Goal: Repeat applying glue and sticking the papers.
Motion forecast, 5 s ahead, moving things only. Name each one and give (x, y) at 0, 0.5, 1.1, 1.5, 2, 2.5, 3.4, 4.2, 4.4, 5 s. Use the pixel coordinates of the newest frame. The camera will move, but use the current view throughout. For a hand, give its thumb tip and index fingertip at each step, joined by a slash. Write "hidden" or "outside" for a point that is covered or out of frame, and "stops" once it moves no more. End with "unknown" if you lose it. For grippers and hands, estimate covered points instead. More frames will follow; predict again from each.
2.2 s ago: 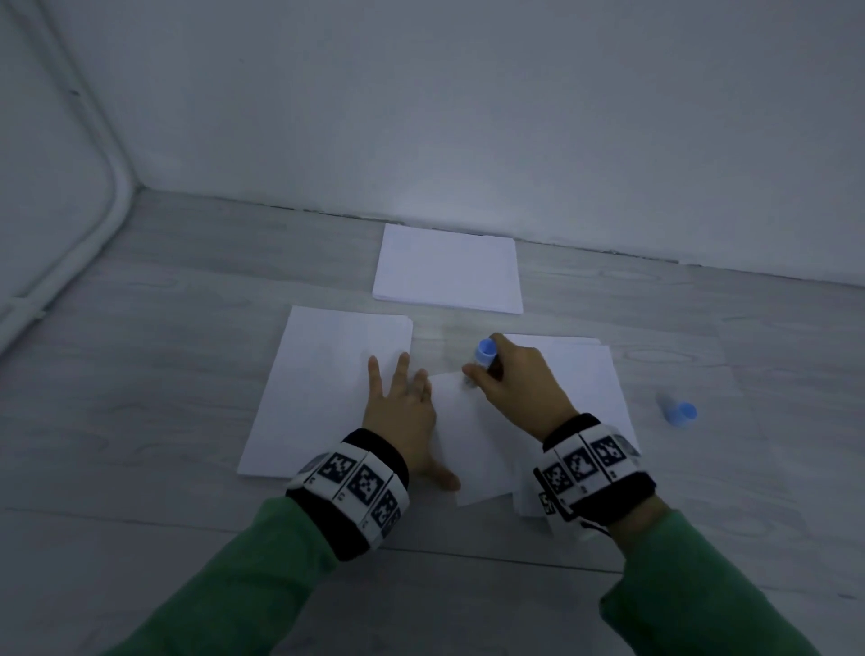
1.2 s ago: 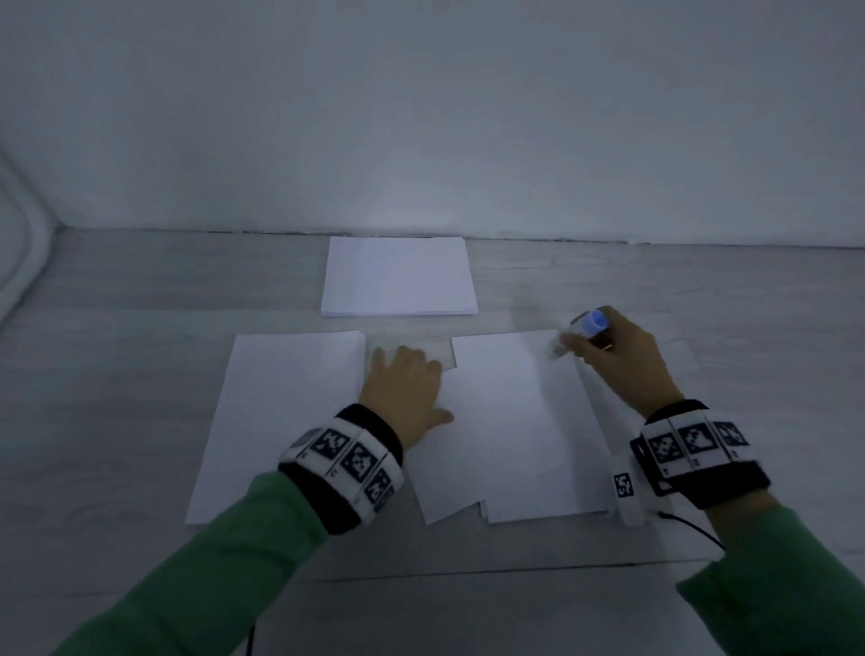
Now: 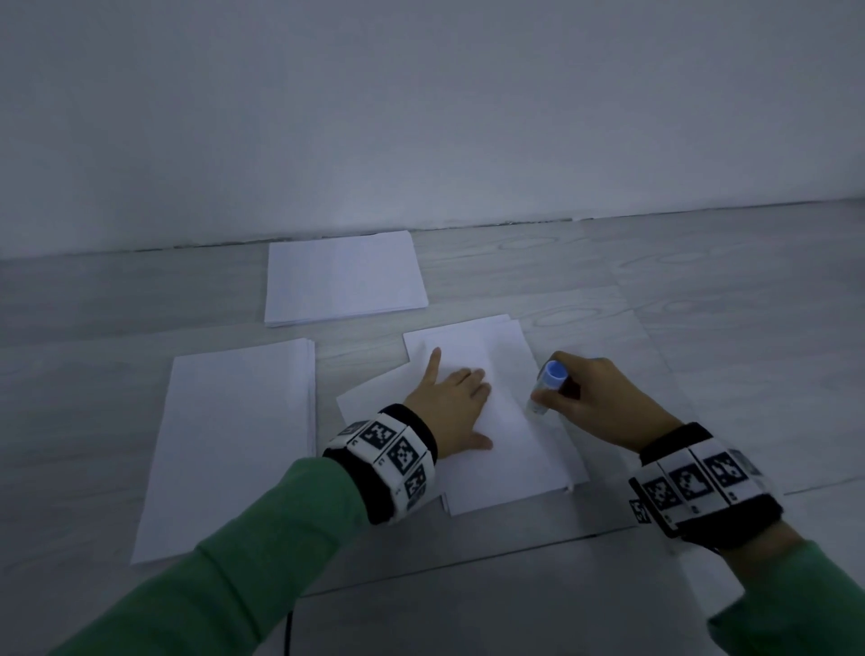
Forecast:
glue stick with blue base: (549, 383) (619, 367) (611, 383) stops
white paper sheet: (232, 438) (232, 438) (232, 438) (232, 438) (232, 438) (235, 442) (435, 413) stops
left hand: (494, 438)/(486, 377) (484, 427)/(484, 380) (429, 403)/(430, 356) (308, 512)/(308, 445) (278, 515)/(292, 479) (260, 475)/(252, 483) (343, 413)/(336, 411) (349, 415)/(339, 436) (351, 416)/(341, 436) (364, 412)/(332, 411)
right hand: (535, 394)/(550, 391) (607, 379)/(605, 356) (587, 399)/(625, 361) (447, 457)/(428, 432) (425, 449)/(396, 415) (420, 460)/(394, 421) (513, 376)/(509, 364) (517, 376)/(521, 382) (518, 378)/(521, 384) (488, 381)/(492, 334)

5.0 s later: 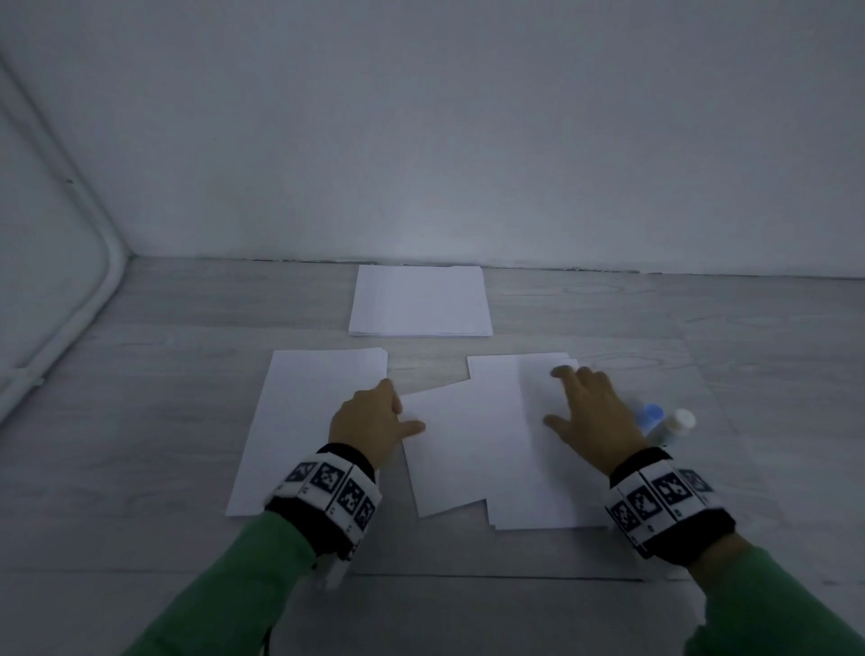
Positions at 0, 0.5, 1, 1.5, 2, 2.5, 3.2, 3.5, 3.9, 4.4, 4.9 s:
white paper sheet: (492, 433) (492, 433) (492, 433) (504, 434) (507, 399) (420, 276) (421, 300) stops
white paper sheet: (547, 505) (547, 505) (547, 505) (547, 505) (547, 505) (547, 505) (547, 505) (547, 505) (547, 505) (505, 390) (479, 431)
left hand: (427, 421)/(399, 415) (462, 501)/(461, 401) (459, 505)/(452, 397) (460, 503)/(453, 397) (470, 430)/(421, 351) (360, 281)/(359, 288) (380, 308)/(349, 287) (452, 376)/(448, 344) (471, 439)/(470, 391) (413, 345)/(426, 374) (419, 426)/(408, 420)
right hand: (544, 412)/(552, 368) (496, 472)/(491, 389) (497, 467)/(528, 373) (538, 408)/(563, 378) (560, 374)/(568, 375) (485, 283)/(486, 277) (475, 297)/(482, 285) (488, 415)/(504, 366) (496, 501)/(521, 420) (518, 423)/(514, 399) (605, 408)/(638, 354)

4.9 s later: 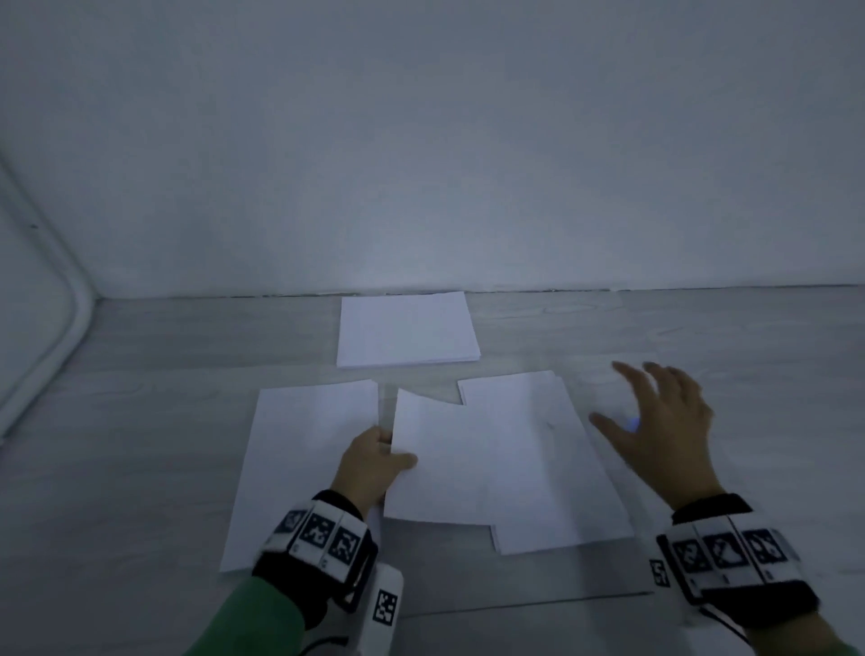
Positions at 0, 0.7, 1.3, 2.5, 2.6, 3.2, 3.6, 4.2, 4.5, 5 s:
glue stick with blue base: (644, 430) (628, 417) (415, 390) (409, 459) (412, 470) (438, 479) (516, 460) (428, 384) (441, 389) (534, 381)
left hand: (415, 456)/(404, 451) (398, 438)/(379, 420) (404, 502)/(385, 408) (403, 503)/(388, 405) (402, 503)/(389, 404) (407, 510)/(388, 405) stops
right hand: (594, 425)/(620, 370) (611, 431)/(627, 427) (401, 399)/(418, 395) (392, 471)/(409, 463) (395, 485)/(410, 475) (418, 493)/(433, 486) (498, 474)/(514, 470) (414, 391)/(434, 392) (428, 394)/(446, 392) (523, 383)/(537, 385)

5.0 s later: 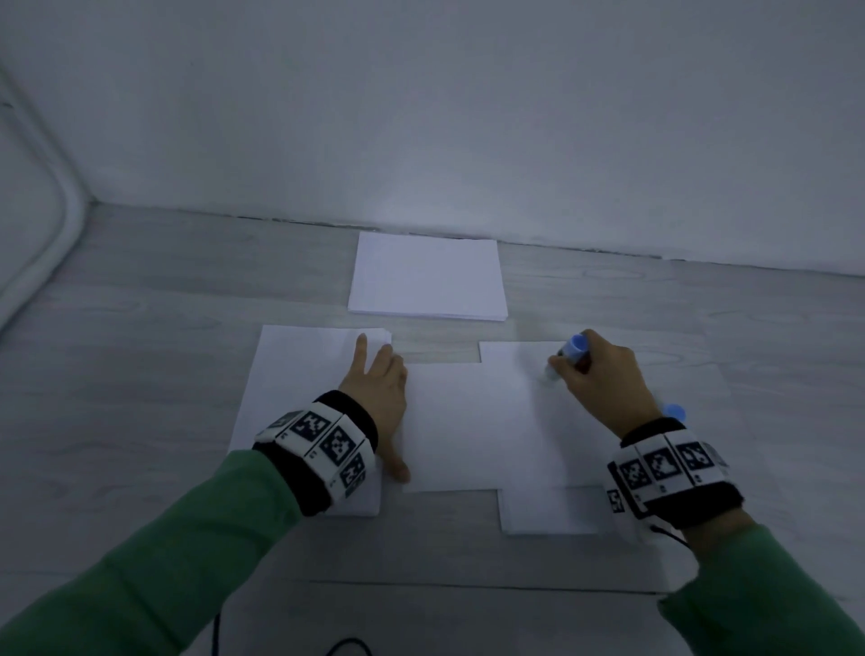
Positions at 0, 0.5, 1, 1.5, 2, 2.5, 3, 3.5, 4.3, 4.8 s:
glue stick with blue base: (568, 354) (595, 359) (595, 394) (684, 439) (629, 465) (692, 439) (691, 441) (701, 442) stops
white paper sheet: (300, 383) (300, 383) (300, 383) (300, 383) (300, 383) (300, 383) (300, 383) (300, 383) (343, 381) (486, 375)
left hand: (414, 476)/(402, 358) (522, 398)/(514, 367) (550, 435)/(540, 392) (545, 430)/(542, 387) (584, 424)/(621, 401) (524, 500)/(534, 430) (518, 502)/(528, 430) (376, 502)/(385, 431) (352, 364)/(333, 392) (395, 363)/(390, 357)
right hand: (555, 354)/(570, 358) (582, 361)/(597, 366) (577, 404)/(596, 406) (670, 442)/(671, 446) (629, 489)/(618, 450) (670, 448)/(707, 437) (664, 449)/(712, 432) (484, 471)/(465, 437) (444, 424)/(478, 336) (565, 378)/(550, 380)

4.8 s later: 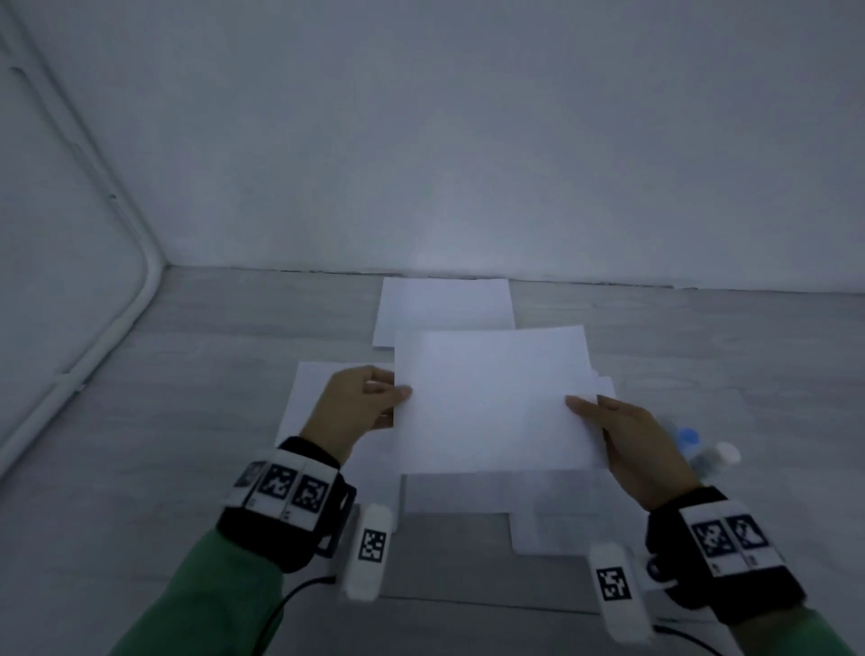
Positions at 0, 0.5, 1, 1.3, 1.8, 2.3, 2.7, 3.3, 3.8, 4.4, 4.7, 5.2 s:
white paper sheet: (495, 400) (500, 437) (501, 448) (501, 451) (498, 452) (498, 452) (498, 452) (515, 431) (459, 291) (441, 314) stops
left hand: (408, 389)/(404, 384) (418, 418)/(409, 425) (419, 429)/(406, 433) (419, 434)/(407, 436) (476, 463)/(473, 391) (471, 504)/(463, 404) (473, 506)/(462, 404) (484, 462)/(451, 378) (390, 295)/(385, 295) (383, 316)/(371, 312) (386, 333)/(369, 311) (376, 525)/(385, 453)
right hand: (566, 400)/(554, 403) (584, 439)/(585, 451) (582, 441)/(586, 452) (580, 445)/(586, 455) (498, 472)/(504, 391) (518, 481)/(545, 399) (580, 434)/(591, 418) (577, 412)/(577, 418) (523, 302)/(520, 302) (502, 315)/(503, 303) (480, 322)/(484, 304) (484, 473)/(512, 412)

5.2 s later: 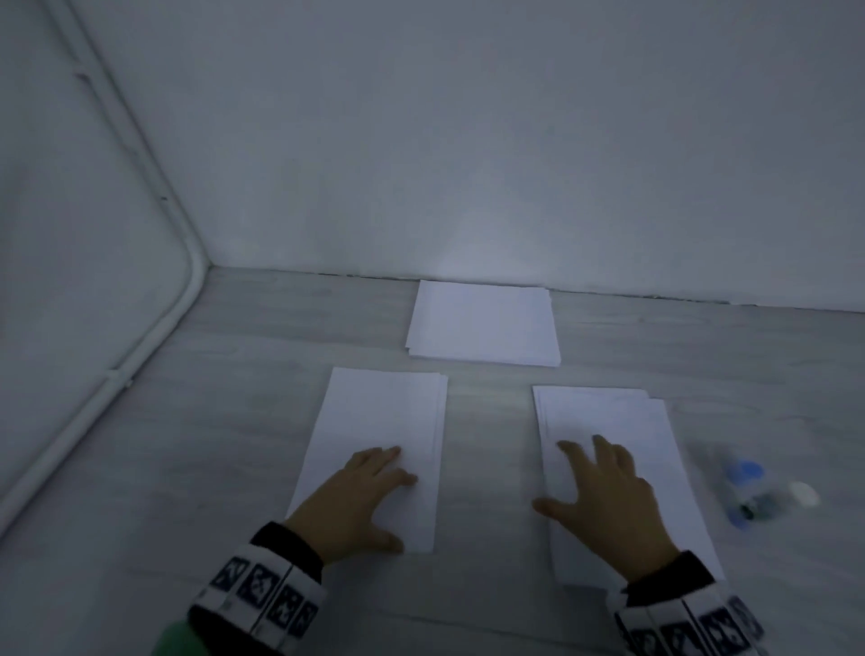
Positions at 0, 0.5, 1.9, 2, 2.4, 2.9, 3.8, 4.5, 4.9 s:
glue stick with blue base: (773, 505) (773, 505) (773, 505) (776, 501) (679, 451) (466, 408) (470, 469) (493, 504) (578, 486)
white paper sheet: (611, 467) (611, 467) (539, 473) stops
left hand: (412, 542)/(422, 467) (410, 544)/(417, 467) (462, 483)/(460, 482) (467, 485)/(466, 482) (453, 466)/(436, 424) (464, 512)/(439, 416) stops
right hand: (525, 495)/(555, 432) (558, 568)/(579, 465) (741, 510)/(819, 469) (741, 513)/(782, 489) (659, 460)/(661, 427) (453, 415)/(473, 413) (457, 478)/(479, 477) (478, 512)/(498, 507) (563, 492)/(581, 491)

